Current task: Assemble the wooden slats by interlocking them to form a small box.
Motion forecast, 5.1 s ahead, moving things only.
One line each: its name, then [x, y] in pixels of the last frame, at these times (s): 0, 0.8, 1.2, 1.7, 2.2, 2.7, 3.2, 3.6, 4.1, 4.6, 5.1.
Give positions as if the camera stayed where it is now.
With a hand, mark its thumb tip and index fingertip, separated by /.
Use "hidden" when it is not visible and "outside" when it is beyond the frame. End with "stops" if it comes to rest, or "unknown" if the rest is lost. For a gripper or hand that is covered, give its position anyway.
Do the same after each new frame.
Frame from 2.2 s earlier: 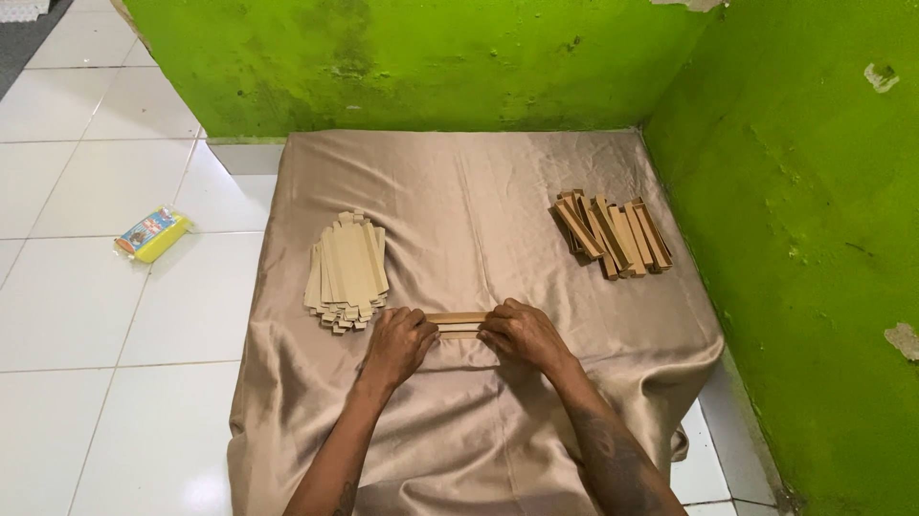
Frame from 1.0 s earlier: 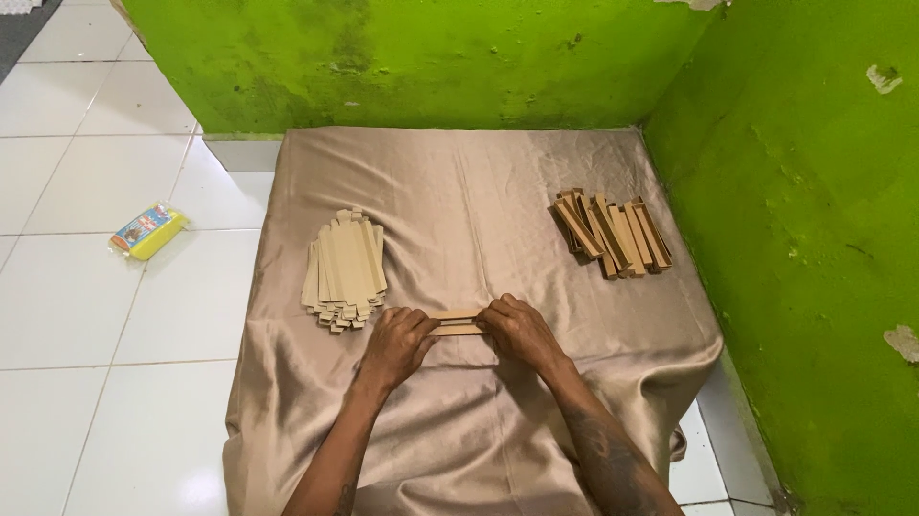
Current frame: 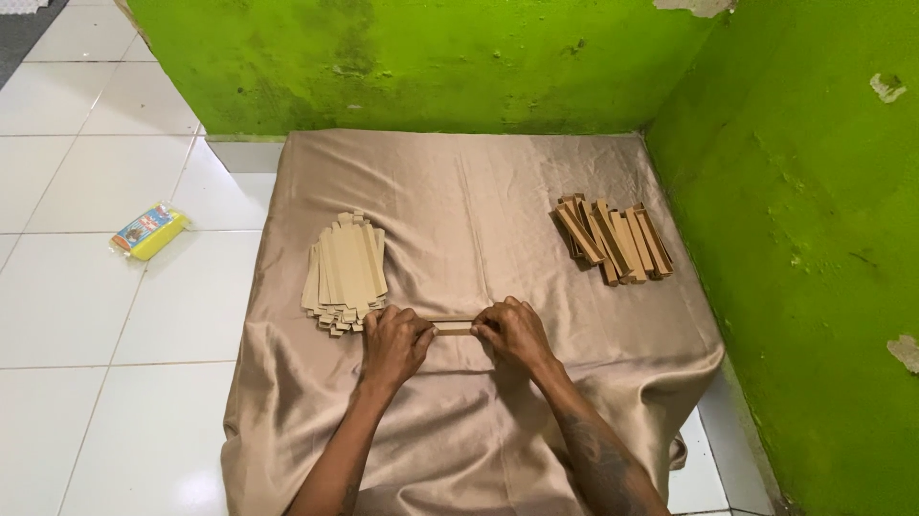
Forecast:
folded brown cardboard box: [452, 325] [440, 310] [440, 298] [440, 315] [437, 314] [436, 318] [444, 334] [445, 334] [442, 338] [438, 343] [442, 352]
left hand: [434, 332]/[431, 332] [424, 315]/[415, 324] [429, 299]/[418, 296] [444, 318]/[440, 308] [455, 321]/[448, 310] [440, 308]/[450, 316] [458, 332]/[456, 339] [458, 334]/[457, 340] [460, 332]/[458, 339] [446, 325]/[456, 337] [458, 329]/[467, 345]
right hand: [477, 332]/[479, 327] [484, 317]/[479, 309] [485, 313]/[480, 309] [457, 338]/[457, 320] [460, 339]/[457, 342] [469, 319]/[473, 296] [468, 318]/[466, 291] [467, 320]/[462, 293] [472, 315]/[468, 304] [470, 318]/[459, 302] [470, 322]/[471, 310]

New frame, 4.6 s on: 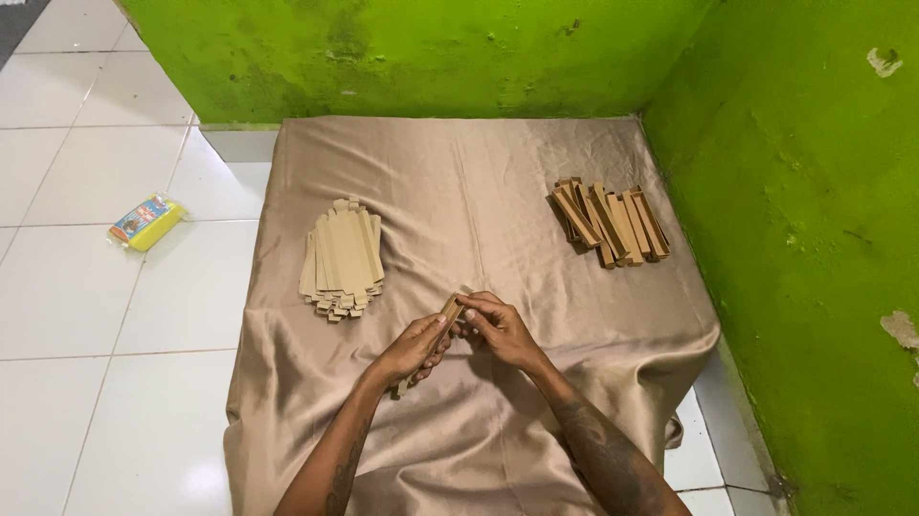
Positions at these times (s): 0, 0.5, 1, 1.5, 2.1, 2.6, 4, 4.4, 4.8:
folded brown cardboard box: [435, 337] [439, 346] [452, 367] [439, 291] [468, 335] [448, 353] [436, 359] [450, 344] [458, 295]
left hand: [443, 318]/[454, 331] [455, 323]/[464, 338] [455, 327]/[464, 339] [420, 302]/[406, 294] [434, 327]/[455, 332] [450, 317]/[455, 301] [459, 324]/[456, 314] [468, 341]/[464, 317] [420, 302]/[424, 290]
right hand: [467, 312]/[456, 296] [467, 316]/[468, 303] [471, 319]/[471, 322] [506, 285]/[503, 281] [490, 298]/[503, 279] [465, 317]/[469, 299] [463, 325]/[462, 315] [485, 319]/[491, 317] [493, 304]/[493, 292]

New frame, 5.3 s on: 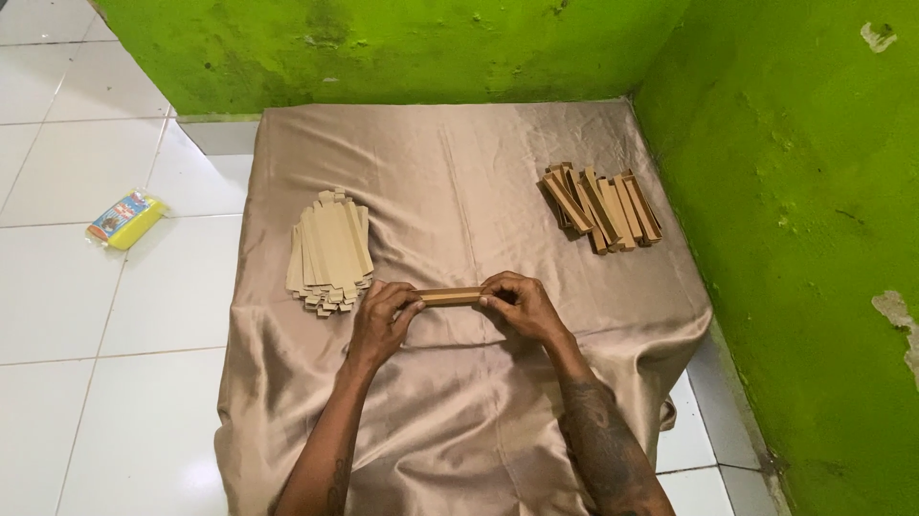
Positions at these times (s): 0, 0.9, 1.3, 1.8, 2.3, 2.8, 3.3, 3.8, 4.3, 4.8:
folded brown cardboard box: [448, 297] [468, 257] [584, 204] [573, 205] stops
tan tabbed cardboard blank: [337, 242] [337, 242] [337, 242] [327, 256] [347, 217] [395, 284] [364, 260] [495, 211] [437, 304] [432, 288]
tan tabbed cardboard blank: hidden hidden hidden hidden hidden hidden [330, 249] [349, 258] [333, 252] [333, 252]
left hand: [422, 302]/[421, 302] [419, 306]/[415, 279] [426, 305]/[422, 291] [414, 312]/[408, 295] [411, 315]/[411, 302] [410, 292]/[415, 295] [368, 261]/[360, 269] [332, 247]/[326, 273] [440, 316]/[438, 301] [434, 336]/[429, 286]
right hand: [482, 302]/[483, 300] [508, 276]/[508, 270] [579, 229]/[586, 222] [350, 266]/[373, 265] [400, 228]/[397, 233] [444, 289]/[439, 289] [484, 272]/[488, 268] [509, 208]/[508, 218] [458, 306]/[476, 269] [453, 325]/[449, 297]

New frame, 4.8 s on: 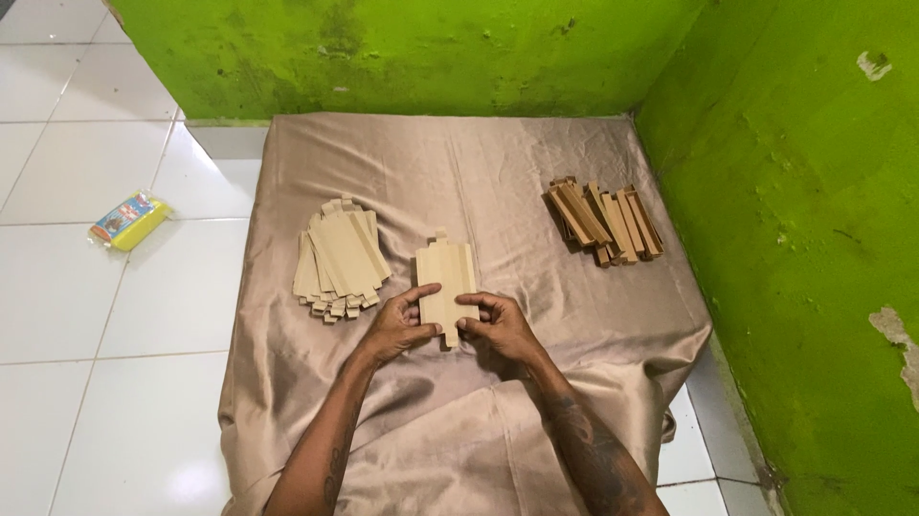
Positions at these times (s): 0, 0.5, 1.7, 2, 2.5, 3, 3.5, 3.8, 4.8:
tan tabbed cardboard blank: [447, 287] [445, 282] [444, 281] [447, 281] [454, 284] [458, 296] [451, 334] [450, 339] [450, 349]
left hand: [442, 336]/[438, 287] [445, 340]/[438, 282] [442, 335]/[437, 282] [443, 328]/[436, 295] [439, 314]/[417, 283] [450, 334]/[432, 291] [442, 312]/[438, 281] [443, 314]/[439, 290] [442, 314]/[438, 293]
right hand: [460, 325]/[457, 299] [460, 313]/[459, 295] [455, 316]/[457, 308] [456, 321]/[466, 289] [457, 329]/[475, 274] [460, 326]/[470, 295] [460, 315]/[468, 279] [461, 315]/[458, 290] [454, 312]/[448, 309]

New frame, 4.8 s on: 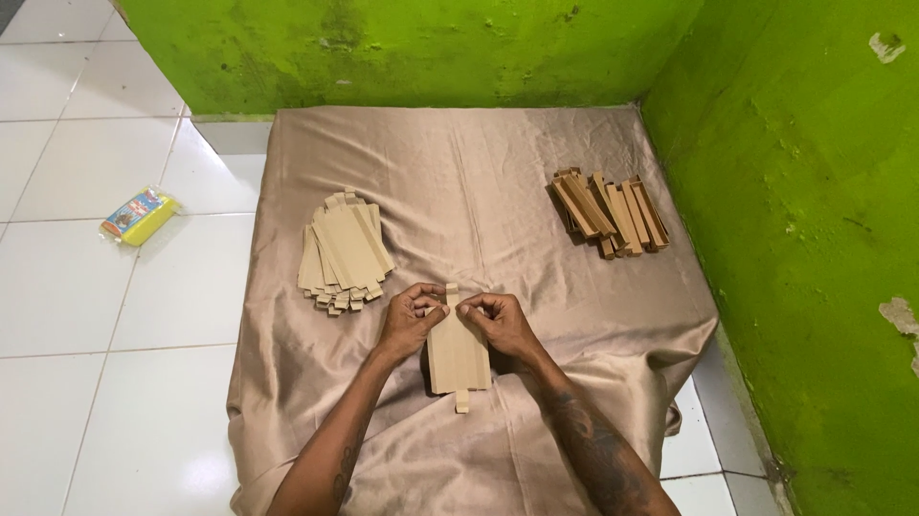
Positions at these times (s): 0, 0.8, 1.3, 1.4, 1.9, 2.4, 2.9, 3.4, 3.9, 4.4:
tan tabbed cardboard blank: [458, 347] [449, 340] [449, 339] [449, 339] [452, 321] [440, 270] [437, 276] [432, 276] [437, 273] [463, 278]
left hand: [450, 311]/[445, 290] [440, 292]/[441, 302] [455, 305]/[436, 294] [451, 308]/[431, 293] [458, 317]/[441, 293] [449, 304]/[439, 297] [444, 319]/[438, 300] [451, 325]/[447, 305] [451, 319]/[446, 303] [473, 320]/[462, 306]
right hand: [461, 309]/[455, 306] [457, 304]/[452, 290] [457, 306]/[450, 293] [455, 304]/[451, 287] [461, 282]/[461, 282] [464, 318]/[472, 268] [454, 310]/[456, 311] [447, 312]/[452, 312] [443, 316]/[456, 279] [471, 288]/[474, 261]

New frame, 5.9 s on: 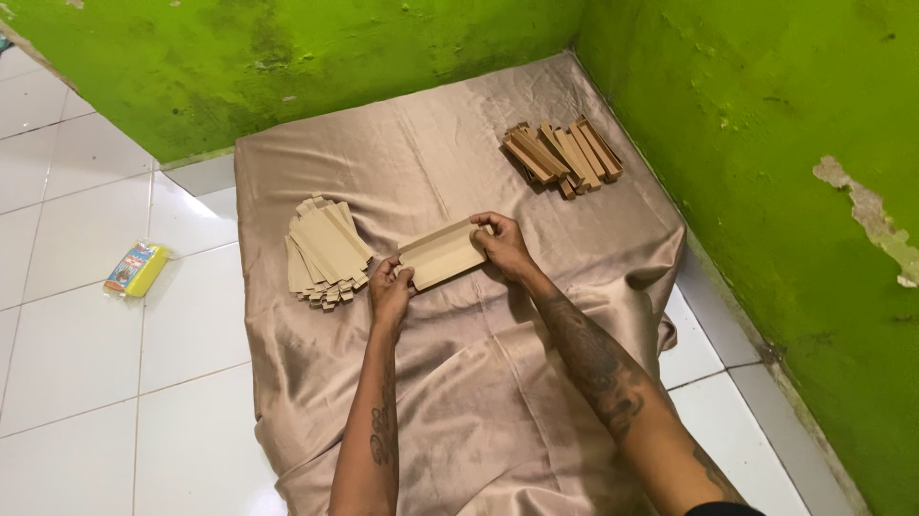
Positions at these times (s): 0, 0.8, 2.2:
tan tabbed cardboard blank: [441, 254] [444, 261] [431, 279]
left hand: [408, 271]/[403, 256] [404, 249]/[412, 262] [421, 273]/[415, 267]
right hand: [473, 234]/[472, 219] [467, 249]/[457, 242] [443, 265]/[438, 259]

